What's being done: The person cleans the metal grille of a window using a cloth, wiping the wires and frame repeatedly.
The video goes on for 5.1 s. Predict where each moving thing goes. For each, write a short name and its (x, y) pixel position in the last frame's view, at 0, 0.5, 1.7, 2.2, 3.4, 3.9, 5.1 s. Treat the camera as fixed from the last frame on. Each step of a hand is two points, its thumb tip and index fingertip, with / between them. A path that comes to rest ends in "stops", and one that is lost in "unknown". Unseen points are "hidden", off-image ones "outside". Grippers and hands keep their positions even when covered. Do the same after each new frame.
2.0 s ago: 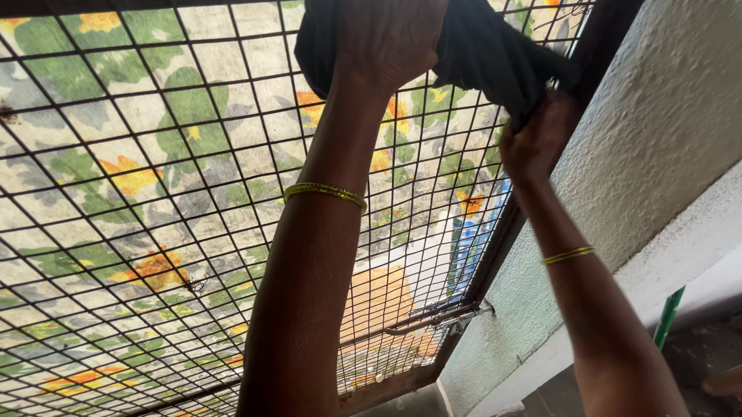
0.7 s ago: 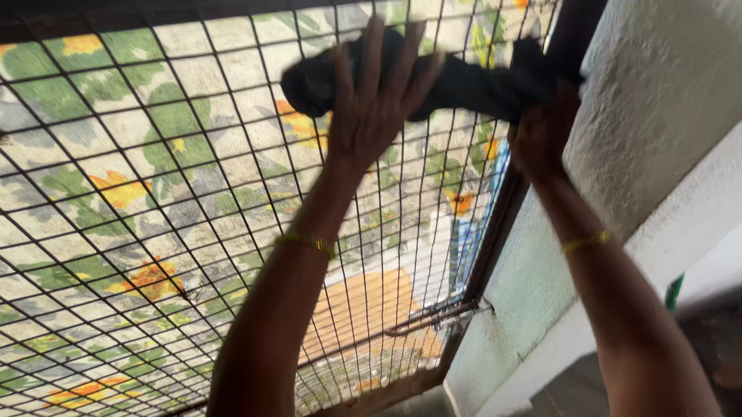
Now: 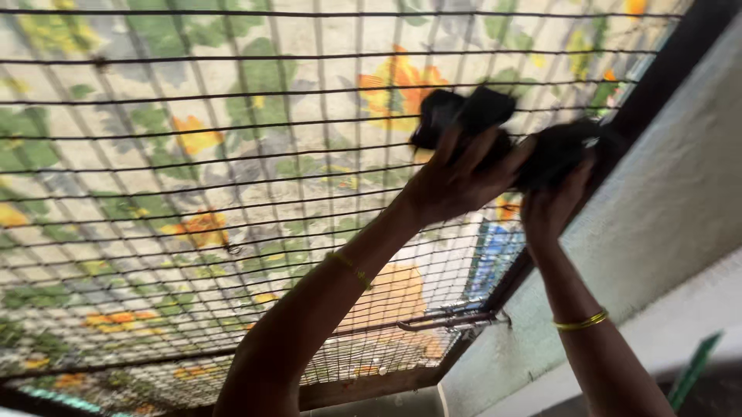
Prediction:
dark cleaning cloth: (510, 139) (517, 113) (264, 55) (457, 54) (307, 60) outside (144, 129)
left hand: (501, 175)/(512, 156) (448, 139)/(475, 94) (255, 125)/(227, 80) (431, 116)/(430, 68) (273, 84)/(270, 53) outside (183, 192)/(124, 158)
right hand: (546, 165)/(582, 141) (457, 157)/(530, 99) (234, 130)/(221, 77) (415, 113)/(421, 64) (246, 94)/(275, 35) outside (163, 198)/(134, 173)

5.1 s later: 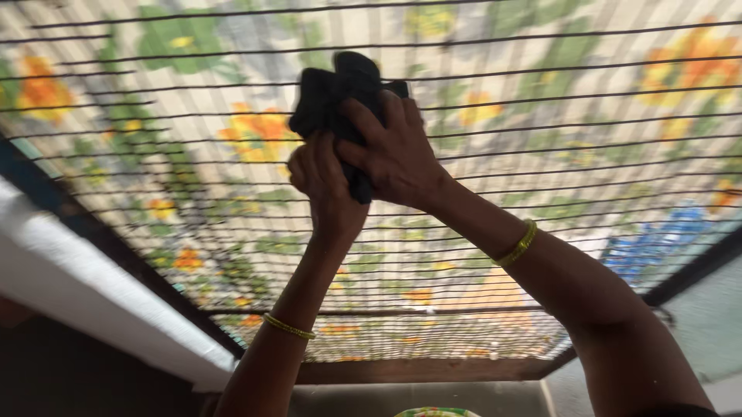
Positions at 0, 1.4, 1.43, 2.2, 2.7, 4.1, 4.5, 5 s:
dark cleaning cloth: (345, 107) (710, 129) (701, 121) (204, 147) (203, 183) outside outside outside
left hand: (362, 164)/(329, 131) (657, 152)/(666, 138) (641, 145)/(653, 129) (225, 202)/(189, 190) (236, 217)/(181, 215) outside outside (704, 86)/(699, 78)
right hand: (353, 167)/(338, 145) (616, 167)/(670, 139) (605, 159)/(656, 132) (198, 199)/(188, 182) (194, 222)/(188, 208) outside (693, 202)/outside (640, 91)/outside

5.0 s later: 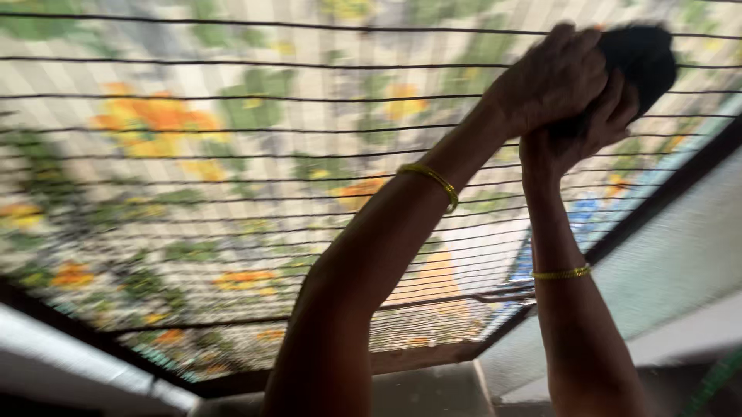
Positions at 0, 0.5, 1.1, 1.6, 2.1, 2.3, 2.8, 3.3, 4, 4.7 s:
dark cleaning cloth: (620, 75) (253, 7) outside (128, 124) (496, 71) (571, 131) (534, 171) (135, 173) (462, 17) (295, 63)
left hand: (582, 88)/(578, 80) (207, 40)/(209, 11) (34, 234)/outside (161, 165)/(123, 160) (463, 114)/(463, 99) (566, 144)/(567, 133) (527, 162)/(522, 152) (170, 206)/(123, 205) (432, 36)/(433, 8) (281, 111)/(265, 91)
right hand: (534, 90)/(609, 73) (219, 46)/outside outside (141, 175)/(122, 156) (456, 117)/(489, 81) (523, 163)/(570, 139) (482, 180)/(529, 167) (131, 211)/(113, 191) (419, 57)/(443, 8) (283, 123)/(282, 99)

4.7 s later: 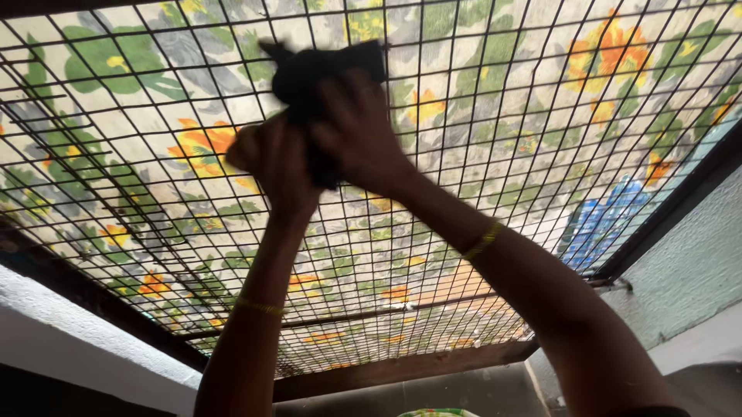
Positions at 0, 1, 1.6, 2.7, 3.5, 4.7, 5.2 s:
dark cleaning cloth: (327, 93) (535, 73) (618, 155) (215, 234) (512, 230) (298, 158) (354, 288)
left hand: (318, 137)/(302, 121) (524, 111)/(536, 69) (597, 166)/(593, 165) (253, 250)/(239, 246) (515, 242)/(510, 242) (302, 190)/(286, 160) (351, 308)/(347, 284)
right hand: (320, 147)/(318, 126) (510, 122)/(541, 90) (563, 174)/(604, 166) (239, 258)/(232, 255) (484, 245)/(518, 237) (311, 185)/(303, 166) (360, 295)/(355, 278)

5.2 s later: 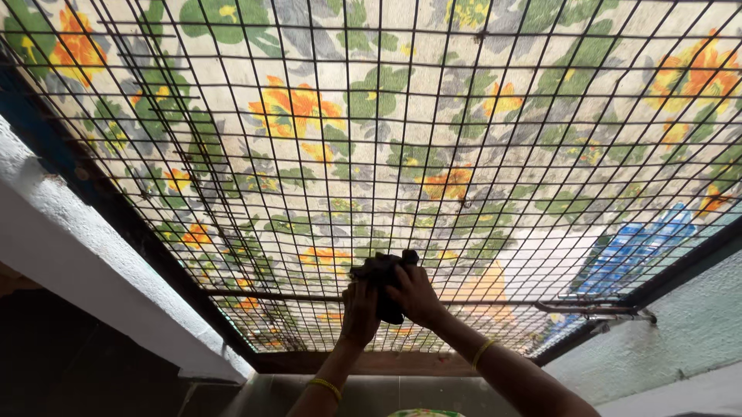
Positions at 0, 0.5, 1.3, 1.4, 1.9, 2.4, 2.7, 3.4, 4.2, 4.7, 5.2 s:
dark cleaning cloth: (384, 280) (404, 70) (403, 193) (420, 115) (431, 187) (505, 94) (566, 87) (534, 211) (534, 216) (617, 137) (643, 126)
left hand: (376, 300)/(377, 275) (375, 97)/(381, 70) (385, 191)/(385, 177) (397, 112)/(398, 100) (416, 196)/(415, 187) (475, 92)/(481, 76) (550, 95)/(546, 91) (522, 201)/(523, 197) (530, 225)/(529, 219) (597, 122)/(601, 121) (639, 133)/(634, 132)
right hand: (389, 289)/(387, 270) (396, 101)/(406, 77) (404, 185)/(401, 185) (427, 106)/(424, 94) (434, 206)/(433, 194) (500, 100)/(502, 83) (562, 109)/(570, 93) (534, 204)/(530, 185) (537, 232)/(542, 225) (615, 131)/(617, 104) (635, 147)/(651, 135)

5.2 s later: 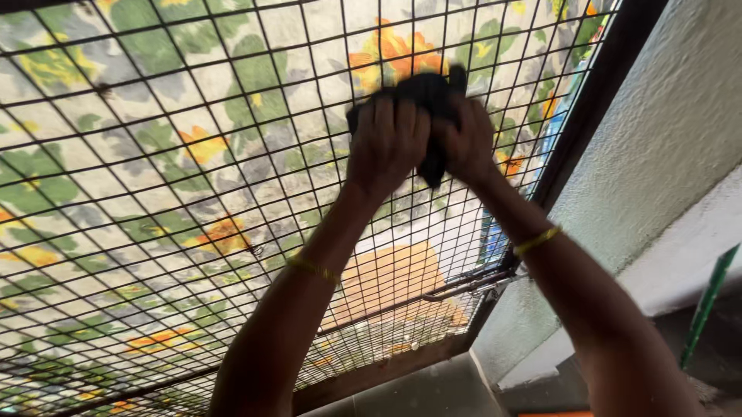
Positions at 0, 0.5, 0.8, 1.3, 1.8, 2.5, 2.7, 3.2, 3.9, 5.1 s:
dark cleaning cloth: (423, 114) (424, 238) (488, 85) (490, 109) (469, 237) (533, 46) (514, 98) (512, 179) (474, 136) (407, 79)
left hand: (415, 122)/(410, 123) (420, 242)/(418, 241) (459, 73)/(459, 75) (480, 112)/(476, 119) (463, 240)/(463, 235) (538, 39)/(531, 42) (521, 99)/(515, 101) (502, 171)/(506, 164) (463, 140)/(457, 141) (387, 68)/(383, 65)
right hand: (432, 131)/(436, 118) (437, 243)/(435, 231) (489, 82)/(489, 68) (490, 126)/(504, 113) (475, 244)/(478, 224) (542, 61)/(558, 34) (521, 111)/(543, 101) (522, 170)/(532, 154) (473, 151)/(486, 140) (391, 99)/(413, 72)

